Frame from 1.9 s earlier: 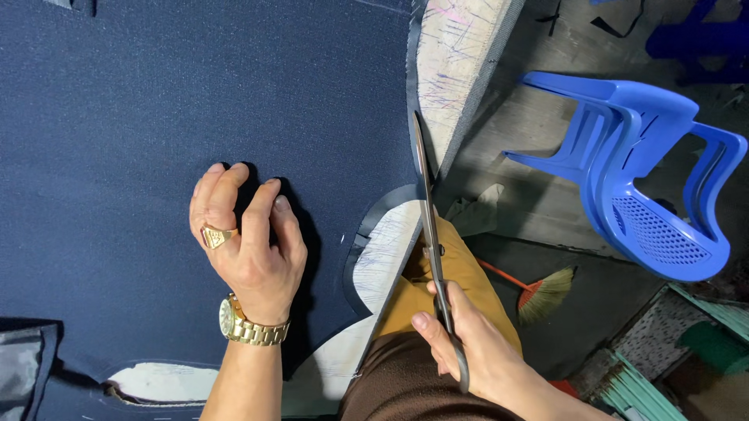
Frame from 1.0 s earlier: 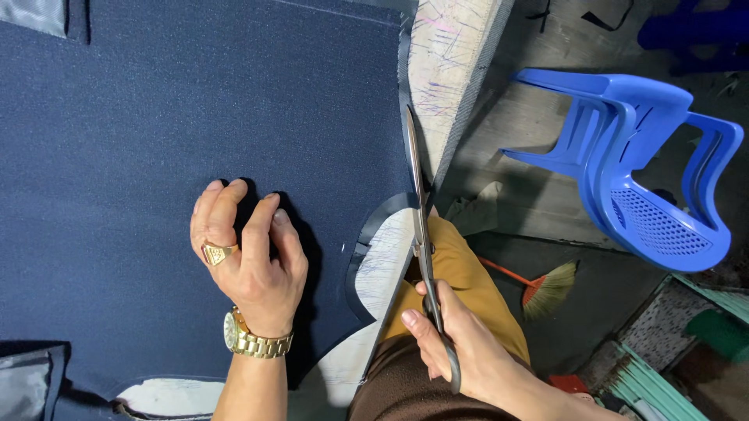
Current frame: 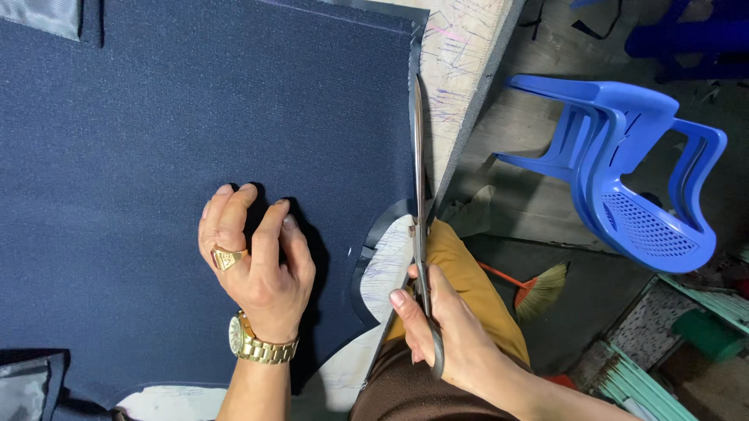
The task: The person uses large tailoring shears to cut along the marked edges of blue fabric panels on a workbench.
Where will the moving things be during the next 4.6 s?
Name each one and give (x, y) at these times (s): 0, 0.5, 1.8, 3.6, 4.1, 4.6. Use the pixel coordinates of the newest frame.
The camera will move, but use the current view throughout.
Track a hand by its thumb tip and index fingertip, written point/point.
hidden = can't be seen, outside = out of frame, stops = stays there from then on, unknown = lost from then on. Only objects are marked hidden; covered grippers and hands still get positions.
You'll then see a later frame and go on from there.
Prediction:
large metal tailoring shears: (420, 230) (417, 212) (407, 189) outside (517, 261) (472, 280)
left hand: (277, 214)/(285, 206) (276, 215)/(285, 207) (275, 214)/(285, 206) (542, 224)/(536, 211) (403, 339)/(399, 325) (378, 344)/(378, 327)
right hand: (393, 297)/(401, 279) (384, 282)/(397, 260) (366, 256)/(376, 248) outside/(576, 8) (578, 287)/(586, 277) (537, 311)/(561, 274)

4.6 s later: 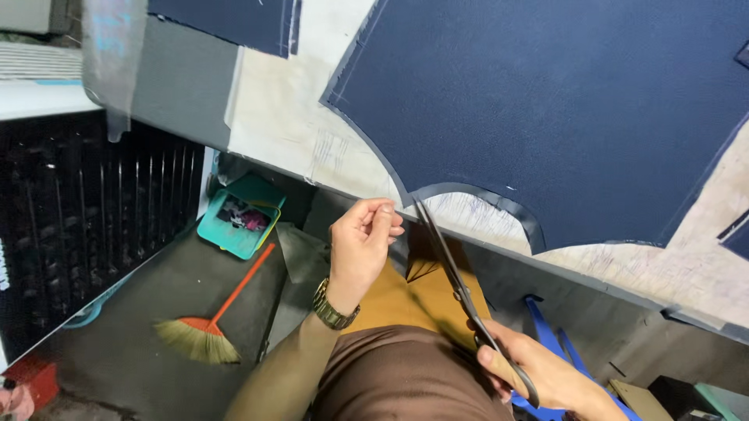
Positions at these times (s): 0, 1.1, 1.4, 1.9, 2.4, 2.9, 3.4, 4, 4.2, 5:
large metal tailoring shears: (463, 296) (448, 283) (447, 282) (448, 279) (450, 278) (451, 272) (453, 265) (453, 252) (452, 245) (455, 236)
left hand: (387, 209)/(396, 208) (399, 201)/(407, 208) stops
right hand: (479, 354)/(485, 364) (453, 337)/(450, 327) (453, 335)/(447, 324) (454, 334)/(460, 344) (461, 334)/(467, 342) (464, 327)/(470, 333) (468, 320)/(479, 329) (472, 307)/(474, 312) (469, 298)/(466, 303) (473, 291)/(485, 295)

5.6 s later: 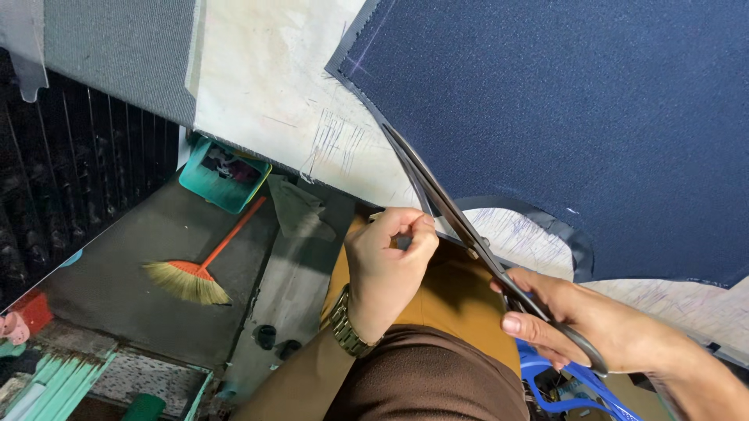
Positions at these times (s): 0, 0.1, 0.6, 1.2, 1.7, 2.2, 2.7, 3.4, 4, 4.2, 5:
large metal tailoring shears: (481, 249) (478, 243) (480, 240) (476, 227) (469, 214) (474, 221) (482, 234) (485, 232) (488, 223) (489, 223) (501, 280)
left hand: (417, 219)/(423, 223) (419, 218)/(423, 223) (420, 218)/(423, 224) (418, 220)/(423, 222) (419, 220)/(422, 223) (418, 222)/(422, 223) (417, 221)/(421, 224) (417, 221)/(420, 224) (418, 221)/(421, 223) (418, 225)/(420, 225) (360, 151)/(336, 105)
right hand: (504, 325)/(511, 324) (501, 320)/(511, 322) (501, 314)/(515, 317) (500, 301)/(510, 304) (497, 292)/(505, 293) (508, 297)/(498, 294) (516, 311)/(502, 305) (522, 299)/(505, 297) (524, 293)/(517, 295) (524, 299)/(531, 304) (536, 358)/(541, 371)

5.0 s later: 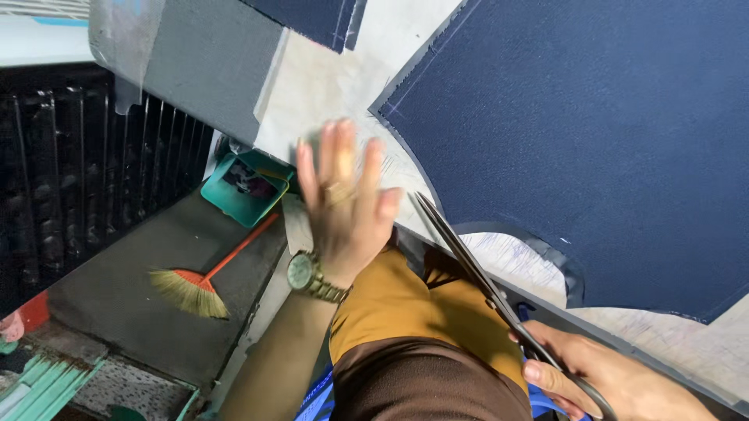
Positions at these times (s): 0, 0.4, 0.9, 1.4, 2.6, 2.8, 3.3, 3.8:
large metal tailoring shears: (497, 301) (537, 356) (572, 353) outside (564, 377) (560, 375) (565, 378) (577, 380)
left hand: (383, 179)/(369, 141) (357, 187)/(364, 167) (563, 316)/(587, 297) (551, 354)/(554, 337) (569, 304)/(565, 308) stops
right hand: (525, 371)/(530, 386) outside/(535, 418) (556, 399)/(549, 376) outside outside/(550, 396) outside/(547, 396) outside/(559, 419) outside

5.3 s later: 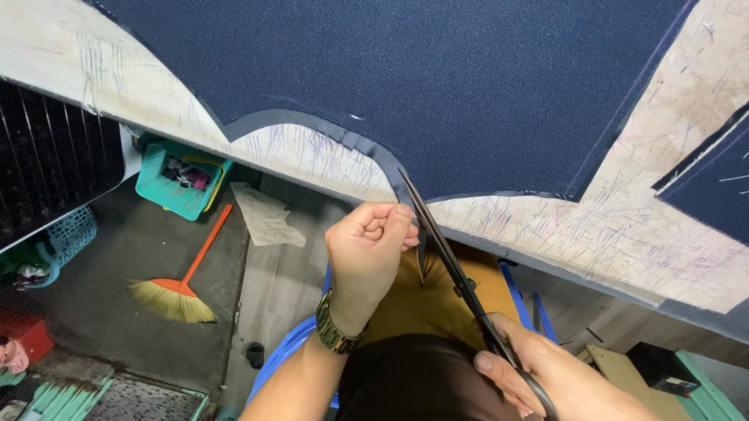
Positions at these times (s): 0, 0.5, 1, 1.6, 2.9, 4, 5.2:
large metal tailoring shears: (465, 288) (470, 290) (470, 295) (478, 268) (496, 241) (486, 216) (487, 198)
left hand: (403, 208)/(407, 215) (402, 209)/(407, 216) (402, 210)/(408, 216) (401, 209)/(407, 218) (364, 184)/(377, 184) (367, 162)/(380, 176) (359, 162)/(375, 170)
right hand: (474, 354)/(489, 371) (488, 380)/(475, 355) (492, 380)/(484, 374) (495, 340)/(476, 328) (533, 306)/(497, 269) (529, 278)/(502, 272) (532, 261)/(539, 263)

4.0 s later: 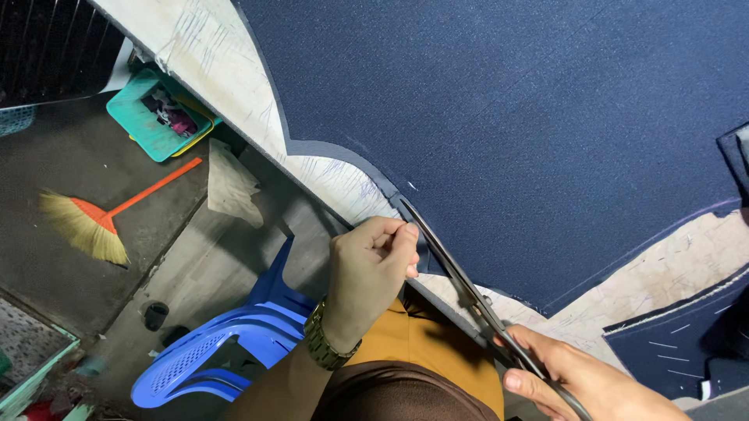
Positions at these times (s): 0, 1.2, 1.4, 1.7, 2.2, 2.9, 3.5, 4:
large metal tailoring shears: (481, 306) (487, 292) (488, 293) (480, 289) (474, 282) stops
left hand: (410, 229)/(414, 244) (402, 226)/(413, 239) (376, 202)/(387, 218) (381, 197)/(393, 211) (383, 196)/(392, 214) (384, 192)/(394, 207) (385, 196)/(392, 213) (386, 198)/(390, 213)
right hand: (504, 379)/(474, 357) (510, 365)/(508, 363) (513, 369)/(507, 361) (504, 366)/(507, 360) (495, 358)/(477, 343) unknown

